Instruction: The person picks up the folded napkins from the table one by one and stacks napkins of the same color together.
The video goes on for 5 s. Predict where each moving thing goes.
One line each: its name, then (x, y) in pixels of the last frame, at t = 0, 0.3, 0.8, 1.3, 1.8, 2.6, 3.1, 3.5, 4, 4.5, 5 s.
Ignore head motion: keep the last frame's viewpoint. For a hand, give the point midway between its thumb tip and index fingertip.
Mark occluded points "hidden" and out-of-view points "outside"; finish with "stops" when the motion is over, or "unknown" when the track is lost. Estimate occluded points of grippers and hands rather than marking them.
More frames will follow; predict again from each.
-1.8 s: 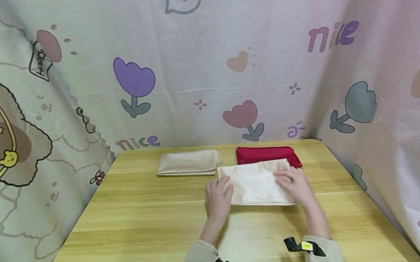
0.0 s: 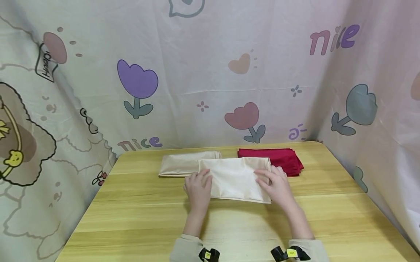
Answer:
folded cream napkin: (235, 179) (232, 179) (228, 178) (224, 177) (217, 177) (210, 175) (207, 173) (206, 173) (204, 172) (204, 169) (203, 167)
left hand: (207, 174) (204, 174) (200, 173) (196, 173) (189, 174) (182, 174) (179, 172) (178, 172) (177, 170) (176, 168) (176, 165)
right hand: (253, 178) (251, 178) (247, 177) (242, 177) (235, 176) (228, 175) (225, 173) (224, 172) (222, 171) (222, 168) (221, 166)

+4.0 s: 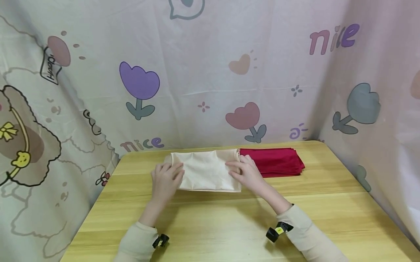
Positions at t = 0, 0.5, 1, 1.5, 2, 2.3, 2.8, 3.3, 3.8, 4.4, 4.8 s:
folded cream napkin: (205, 171) (205, 169) (205, 166) (204, 162) (201, 158) (198, 156) (194, 155) (191, 155) (190, 155) stops
left hand: (179, 169) (178, 167) (178, 164) (177, 160) (174, 157) (172, 155) (168, 153) (166, 152) stops
right hand: (224, 170) (223, 167) (222, 165) (221, 161) (218, 157) (214, 155) (210, 153) (207, 153) (206, 153) stops

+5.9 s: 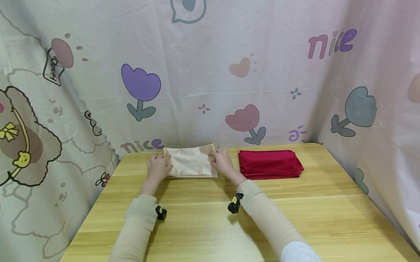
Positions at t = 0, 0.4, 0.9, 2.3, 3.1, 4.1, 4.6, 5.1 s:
left hand: (166, 160) (166, 161) (166, 162) (166, 164) (166, 165) (157, 166) (156, 165) (156, 161)
right hand: (205, 159) (205, 159) (205, 161) (206, 163) (208, 162) (211, 160) (214, 160) (217, 156)

